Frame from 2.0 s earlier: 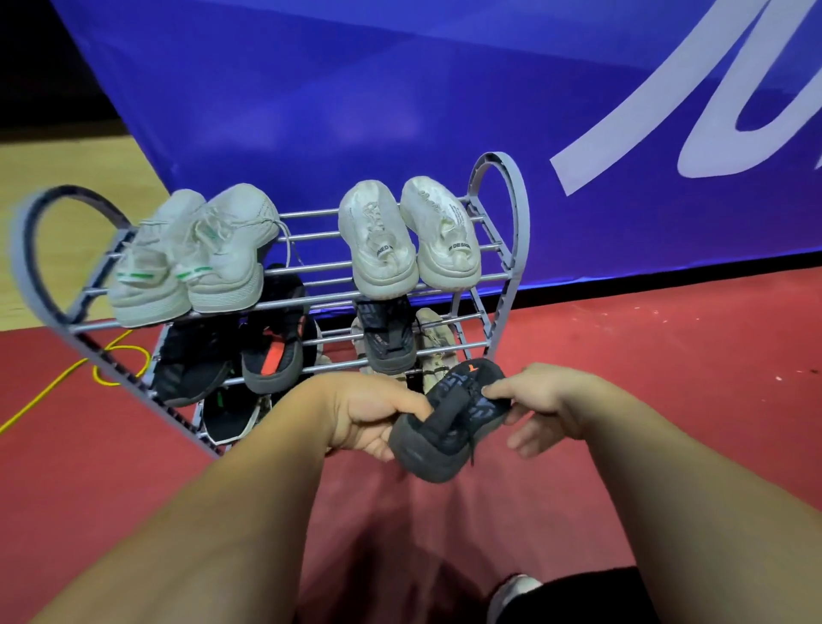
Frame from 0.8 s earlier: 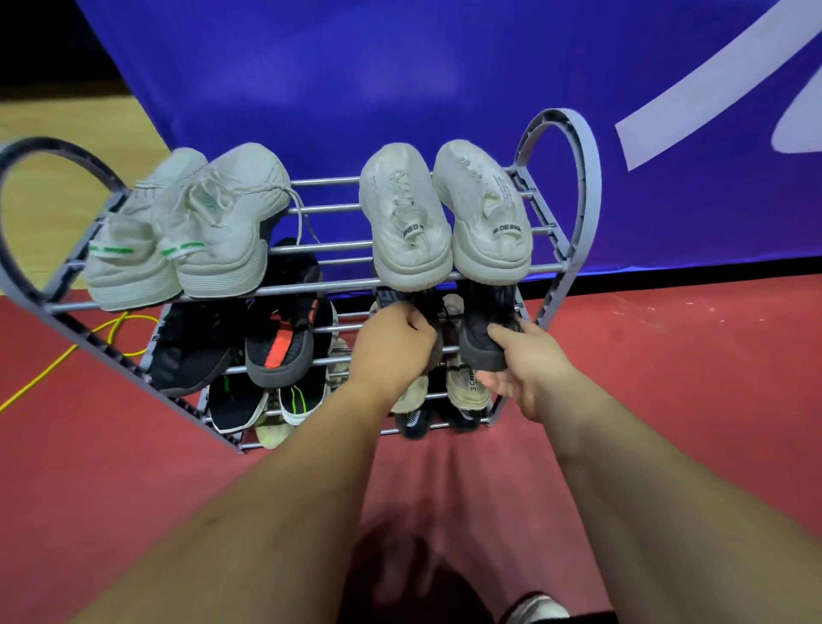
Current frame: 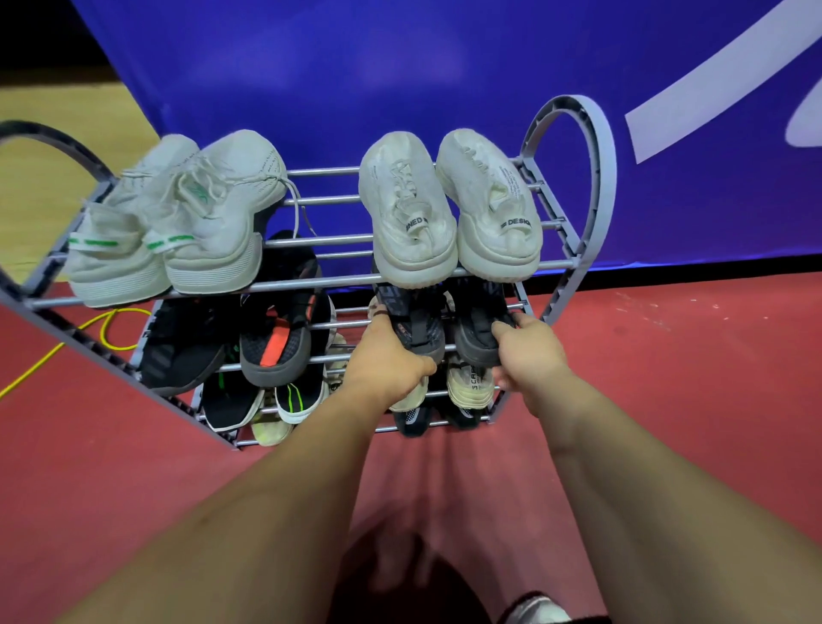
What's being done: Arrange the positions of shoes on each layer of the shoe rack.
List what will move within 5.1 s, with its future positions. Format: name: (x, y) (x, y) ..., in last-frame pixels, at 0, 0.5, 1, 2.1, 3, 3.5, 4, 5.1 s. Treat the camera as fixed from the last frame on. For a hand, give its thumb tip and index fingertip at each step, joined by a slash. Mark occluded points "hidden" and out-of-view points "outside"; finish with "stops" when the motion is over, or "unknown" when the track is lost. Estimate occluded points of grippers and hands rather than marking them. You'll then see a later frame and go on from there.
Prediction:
black sneaker with orange heel strap: (186, 342) (186, 342) (186, 342) (173, 343) (137, 345) (220, 351) (223, 380) (174, 357)
left hand: (435, 364)/(404, 323) (450, 352)/(409, 315) (443, 351)/(410, 314) (152, 376)/(153, 383) (94, 394)/(133, 368) (96, 399)/(116, 388) (141, 349)/(154, 340) (161, 384)/(154, 388)
right hand: (500, 324)/(500, 317) (508, 329)/(502, 329) (509, 328)/(500, 330) (237, 343)/(244, 362) (286, 301)/(280, 310) (304, 273)/(285, 299) (258, 399)/(278, 444) (157, 397)/(168, 421)

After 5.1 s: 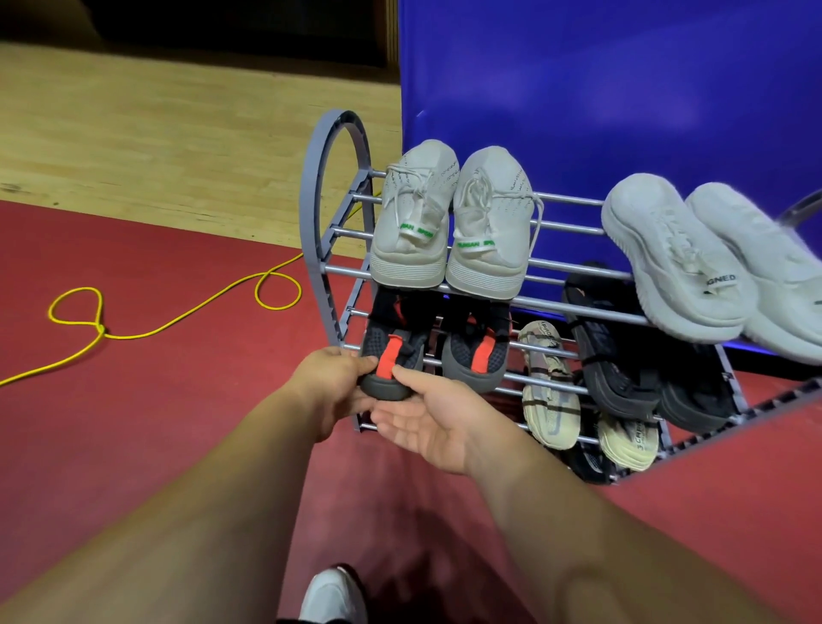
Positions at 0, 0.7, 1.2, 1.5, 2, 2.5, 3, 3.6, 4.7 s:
black sneaker with orange heel strap: (396, 341) (400, 326) stops
black sneaker with orange heel strap: (477, 342) (468, 340) (461, 337) (464, 336) (463, 332) stops
cream sneaker with black lettering: (548, 386) (548, 386) (548, 386) (548, 386) (548, 386) (548, 386) (548, 386) (564, 402) (537, 417)
left hand: (375, 361)/(370, 363) (386, 344)/(376, 331) (387, 344)/(375, 329) (392, 346)/(374, 328) (387, 344)/(366, 322) (356, 358)/(363, 362) (592, 433)/(596, 443) (581, 435)/(582, 438) (507, 447)/(525, 443)
right hand: (385, 375)/(378, 397) (462, 357)/(450, 371) (457, 353)/(452, 363) (457, 345)/(454, 358) (452, 353)/(441, 364) (484, 364)/(481, 395) (642, 425)/(632, 436) (645, 461)/(645, 474) (629, 444)/(617, 451)

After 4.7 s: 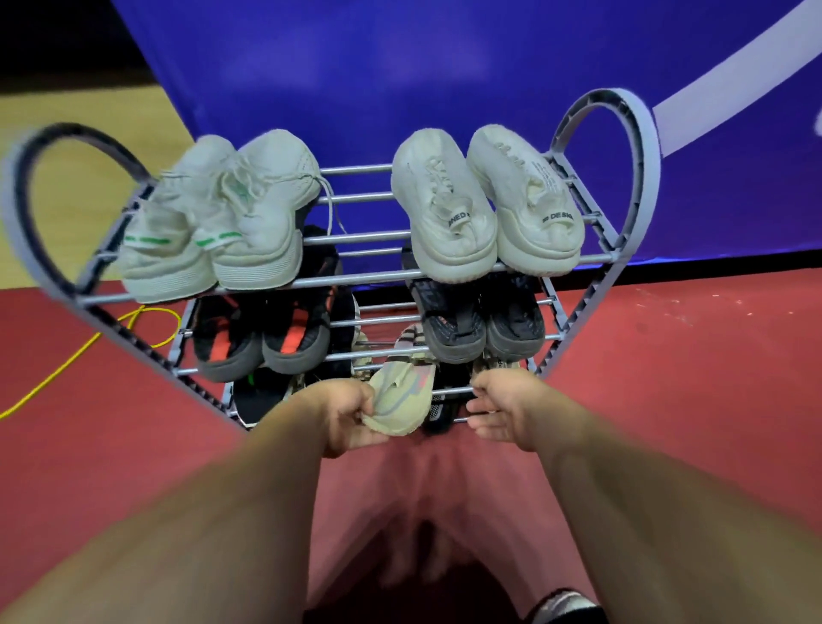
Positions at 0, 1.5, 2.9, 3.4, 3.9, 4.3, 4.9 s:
cream sneaker with black lettering: (402, 383) (431, 368) (419, 348) (425, 355) (434, 363) (439, 365) (444, 366)
left hand: (364, 422)/(388, 412) (418, 380)/(425, 394) (422, 382)/(421, 381) (433, 386)/(419, 379) (436, 388)/(422, 379) (438, 388)/(424, 380) (449, 384)/(435, 385)
right hand: (474, 385)/(470, 394) (432, 370)/(435, 379) (434, 364)/(437, 372) (495, 404)/(490, 412) (496, 382)/(490, 384) (508, 381)/(517, 365) (515, 385)/(508, 381)

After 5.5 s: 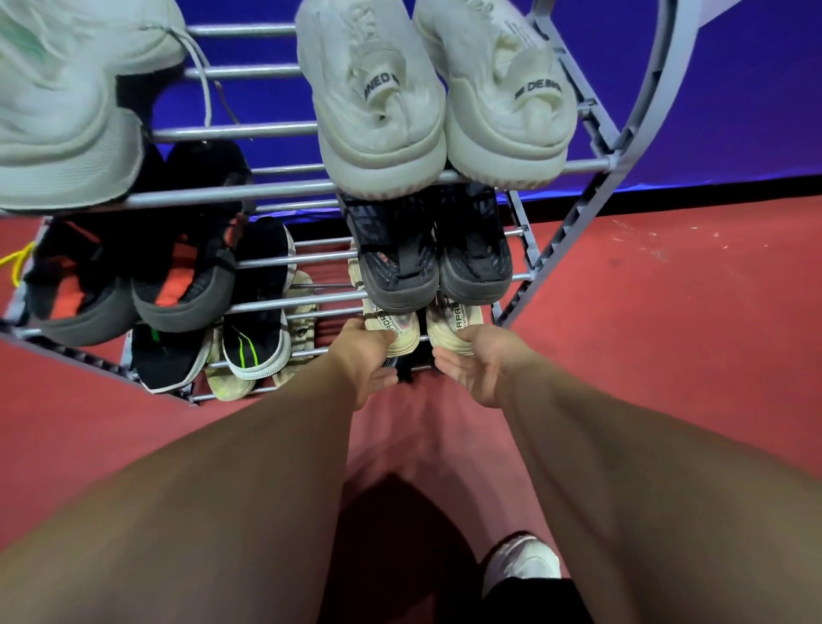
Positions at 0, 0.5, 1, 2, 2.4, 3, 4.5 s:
cream sneaker with black lettering: (388, 316) (393, 319) (405, 320) (376, 290) stops
black sneaker with green stripes: (171, 355) (171, 355) (171, 355) (171, 355) (171, 355) (171, 355) (119, 381)
left hand: (392, 332)/(377, 325) (394, 337)/(381, 321) (406, 334)/(389, 320) (388, 342)/(383, 354) (269, 399)/(279, 398) (142, 420)/(169, 417) (74, 453)/(119, 416)
right hand: (457, 341)/(451, 339) (458, 336)/(471, 324) (466, 328)/(476, 319) (458, 355)/(464, 357) (369, 393)/(382, 402) (257, 414)/(263, 427) (248, 322)/(253, 353)

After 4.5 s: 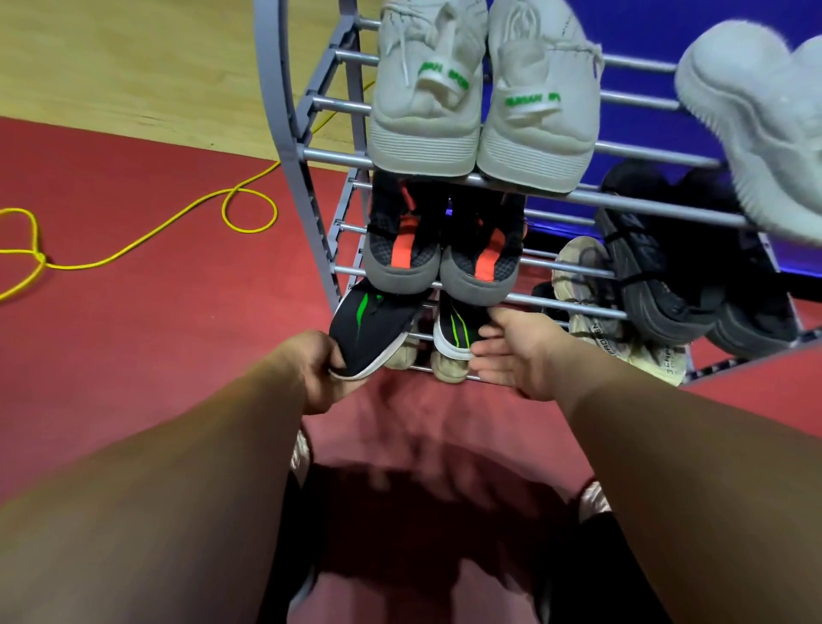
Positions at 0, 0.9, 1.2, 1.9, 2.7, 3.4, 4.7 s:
black sneaker with green stripes: (372, 328) (415, 385) (462, 352) (524, 311) (495, 309) (450, 318) (456, 319)
black sneaker with green stripes: (460, 327) (460, 327) (460, 327) (462, 326) (401, 313) (393, 316) (403, 313)
left hand: (333, 377)/(360, 357) (321, 364)/(337, 375) (367, 320)/(369, 327) (449, 333)/(449, 350) (401, 332)/(407, 328) (388, 336)/(394, 334) (398, 331)/(401, 328)
right hand: (486, 308)/(477, 337) (473, 370)/(471, 383) (525, 349)/(515, 364) (521, 330)/(508, 341) (490, 315)/(472, 323) (454, 327)/(448, 366) (464, 349)/(451, 343)

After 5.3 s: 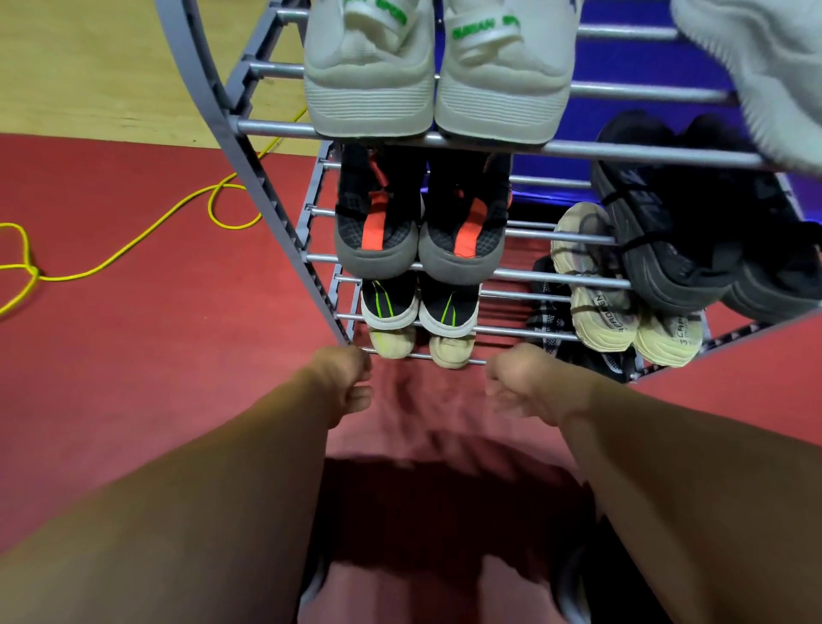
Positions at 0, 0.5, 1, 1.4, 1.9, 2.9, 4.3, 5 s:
beige knit sneaker: (392, 341) (392, 341) (447, 297) (413, 363) hidden hidden (523, 329) (398, 341)
beige knit sneaker: (451, 349) (451, 349) (451, 349) (451, 349) (451, 349) (451, 349) (443, 347) (383, 344)
left hand: (366, 361)/(372, 366) (406, 352)/(411, 341) (407, 342)/(403, 334) (377, 397)/(389, 385) (298, 446)/(316, 451) (366, 402)/(358, 404) (436, 362)/(439, 362) (384, 361)/(389, 359)
right hand: (490, 373)/(485, 381) (481, 381)/(475, 383) (486, 374)/(473, 379) (466, 381)/(466, 383) (537, 401)/(552, 415) (495, 413)/(517, 463) (527, 369)/(502, 380) (452, 356)/(447, 356)

